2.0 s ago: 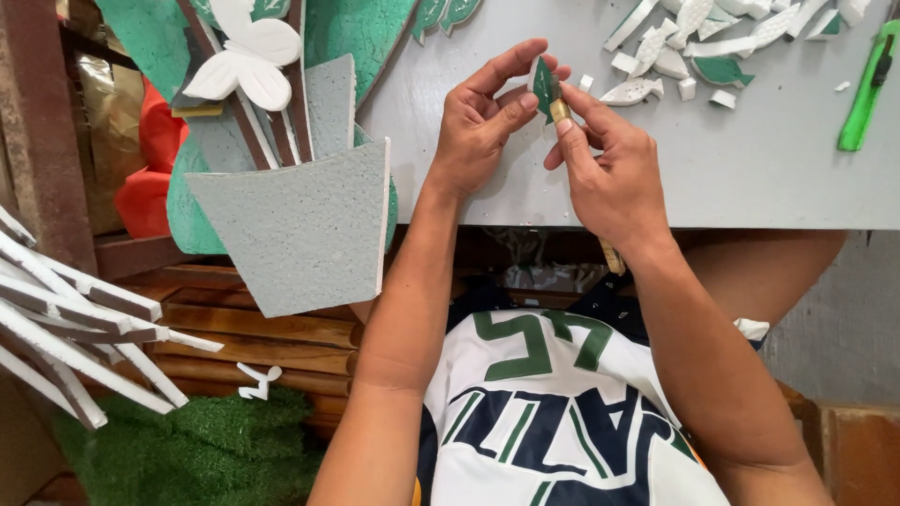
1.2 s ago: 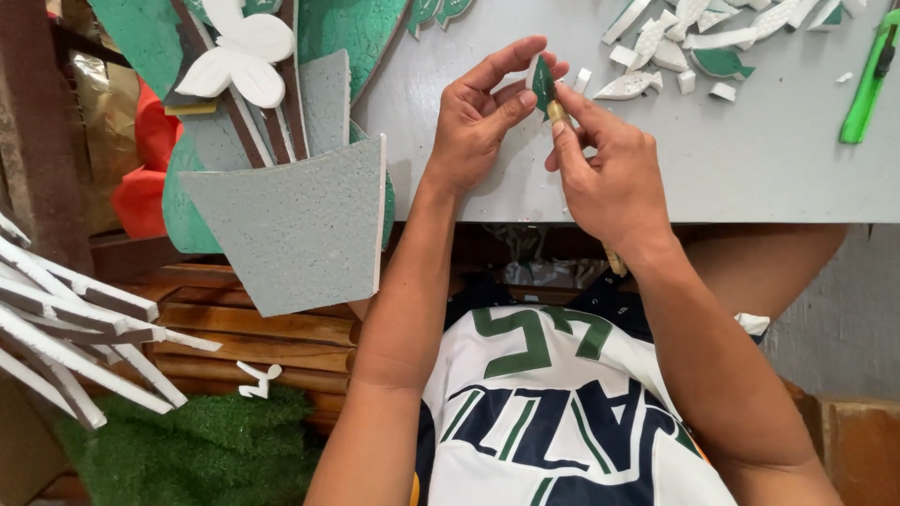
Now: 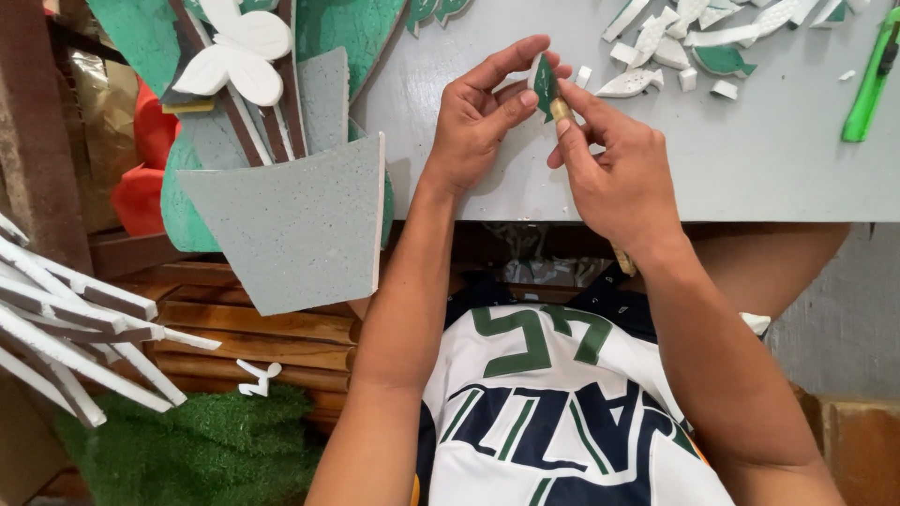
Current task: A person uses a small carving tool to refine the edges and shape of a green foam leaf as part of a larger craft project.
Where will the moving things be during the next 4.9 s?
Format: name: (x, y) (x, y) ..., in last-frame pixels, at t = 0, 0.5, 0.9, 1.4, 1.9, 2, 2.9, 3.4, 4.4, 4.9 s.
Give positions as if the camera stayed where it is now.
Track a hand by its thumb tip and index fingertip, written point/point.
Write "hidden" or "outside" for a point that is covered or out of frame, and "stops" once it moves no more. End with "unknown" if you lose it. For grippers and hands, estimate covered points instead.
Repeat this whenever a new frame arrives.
wooden-handled carving tool with brass ferrule: (561, 112) (563, 113) (563, 114) (576, 123) (574, 136) (571, 133) (575, 132) (566, 125) (556, 127) (557, 129)
right hand: (564, 121)/(554, 79) (566, 124)/(553, 81) (565, 123)/(552, 81) (576, 131)/(568, 86) (573, 148)/(568, 109) (573, 144)/(566, 105) (576, 142)/(572, 106) (566, 140)/(557, 97) (560, 139)/(546, 98) (560, 142)/(547, 101)

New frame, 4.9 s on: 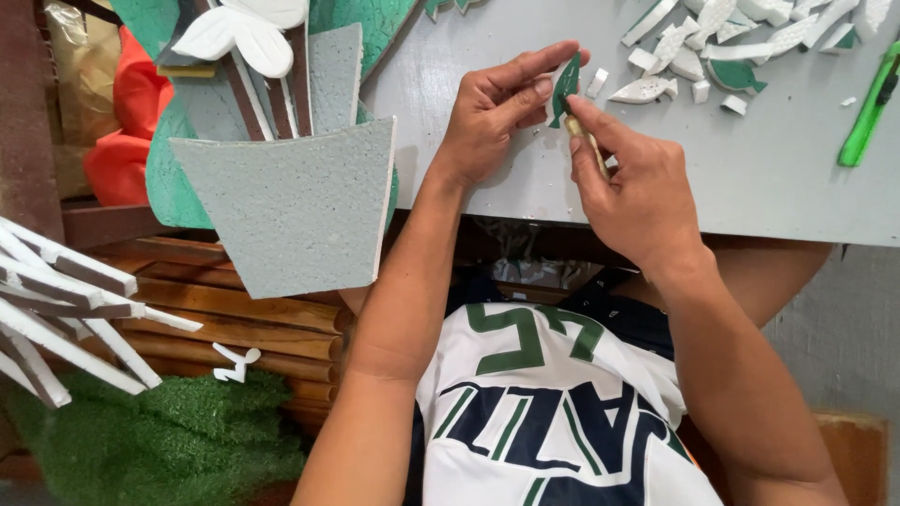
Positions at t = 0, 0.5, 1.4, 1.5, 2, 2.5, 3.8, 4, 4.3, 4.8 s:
wooden-handled carving tool with brass ferrule: (575, 128) (578, 137) (575, 128) (575, 128) (573, 133) (576, 138) (590, 142) (592, 131) (584, 122) (579, 124)
left hand: (553, 86)/(574, 46) (552, 86)/(571, 47) (552, 86)/(573, 48) (551, 87)/(573, 48) (554, 90)/(573, 50) (556, 90)/(574, 53) (552, 84)/(572, 65) (550, 85)/(566, 72) (550, 85)/(561, 73) (548, 84)/(564, 66)
right hand: (578, 142)/(567, 99) (584, 150)/(570, 106) (580, 139)/(566, 95) (577, 140)/(563, 96) (577, 146)/(569, 101) (582, 153)/(566, 112) (595, 156)/(580, 110) (597, 141)/(586, 101) (586, 133)/(579, 91) (580, 139)/(572, 96)

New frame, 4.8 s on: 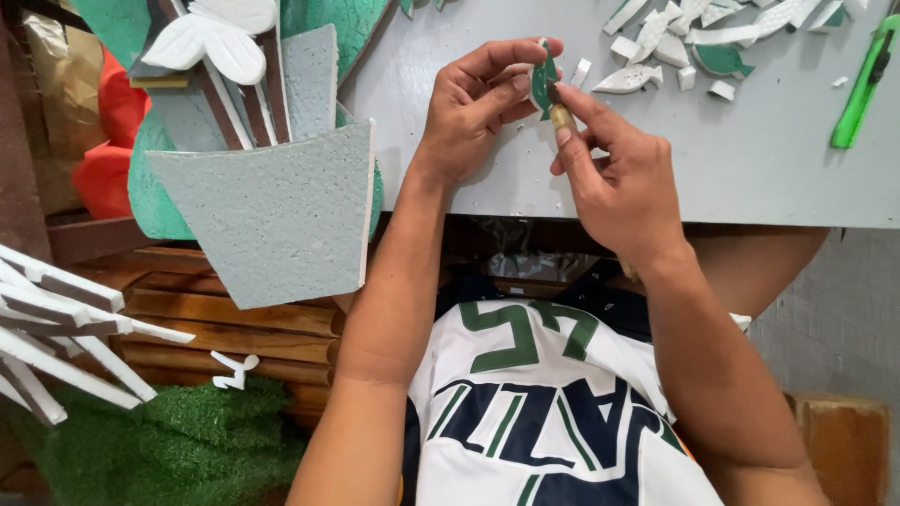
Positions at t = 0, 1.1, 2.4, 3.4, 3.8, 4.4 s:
left hand: (528, 78)/(544, 60) (537, 87)/(561, 61) (528, 77)/(539, 45) (530, 88)/(528, 23) stops
right hand: (563, 133)/(553, 89) (571, 151)/(550, 107) (563, 122)/(558, 79) (564, 120)/(557, 72) (566, 128)/(550, 82) (571, 119)/(559, 67)

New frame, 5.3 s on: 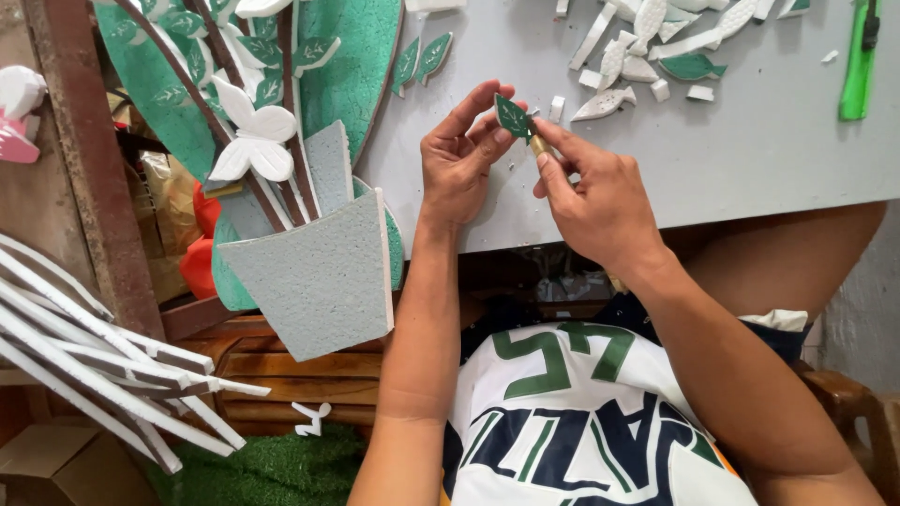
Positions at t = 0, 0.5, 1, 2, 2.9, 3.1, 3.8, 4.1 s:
wooden-handled carving tool with brass ferrule: (539, 148) (539, 148) (540, 157) (545, 156) (545, 157) (566, 158) (601, 153) (620, 150)
left hand: (509, 137)/(494, 86) (511, 139)/(497, 87) (513, 139)/(498, 88) (513, 138)/(501, 88) (517, 140)/(505, 89) (506, 129)/(496, 76) (501, 110)/(494, 69) (515, 111)/(495, 79)
right hand: (546, 159)/(529, 117) (543, 158)/(529, 118) (547, 167)/(526, 130) (552, 164)/(526, 132) (553, 167)/(529, 140) (569, 161)/(549, 138) (609, 158)/(597, 125) (630, 153)/(615, 119)

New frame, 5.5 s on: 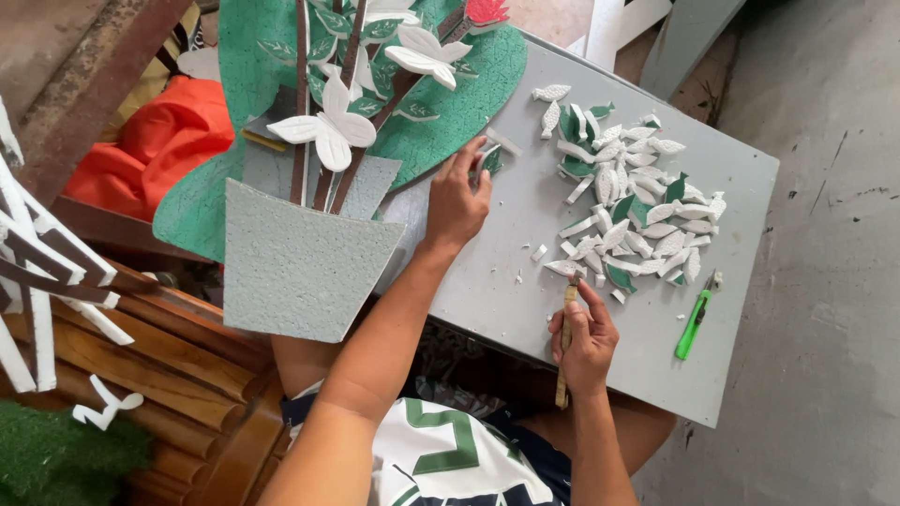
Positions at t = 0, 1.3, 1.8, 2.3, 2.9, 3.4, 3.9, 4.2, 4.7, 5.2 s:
wooden-handled carving tool with brass ferrule: (570, 302) (593, 279) (559, 280) (528, 285) (524, 278) (525, 279) (526, 284) (525, 289) (521, 294) (530, 284)
plain green foam leaf: hidden (534, 255) (527, 263) (516, 257) stops
left hand: (486, 173)/(487, 136) (526, 270)/(519, 255) (520, 268)/(526, 249) (507, 251)/(524, 233) stops
right hand: (576, 306)/(578, 279) (603, 278)/(609, 255) (563, 287)/(571, 260) (527, 291)/(533, 263) (524, 285)/(528, 258) (524, 286)/(528, 260) (522, 290)/(525, 264) (522, 296)/(526, 268) (519, 302)/(523, 271) (531, 291)/(534, 263)

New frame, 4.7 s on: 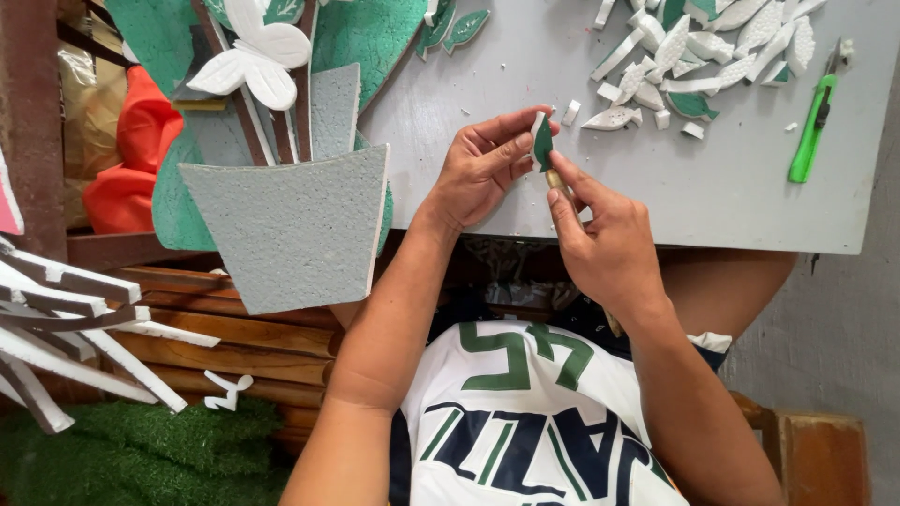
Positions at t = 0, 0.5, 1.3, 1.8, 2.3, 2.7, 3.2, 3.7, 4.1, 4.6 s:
wooden-handled carving tool with brass ferrule: (555, 183) (564, 166) (557, 166) (552, 186) (559, 163) (557, 166) (556, 168) (564, 175) stops
right hand: (555, 194)/(550, 153) (567, 175)/(563, 137) (557, 176)/(552, 135) (553, 199)/(544, 156) (563, 177)/(555, 133) (560, 178)/(551, 135) (558, 182)/(548, 138) (569, 187)/(560, 147) (563, 179)/(553, 137) (562, 186)/(553, 149)

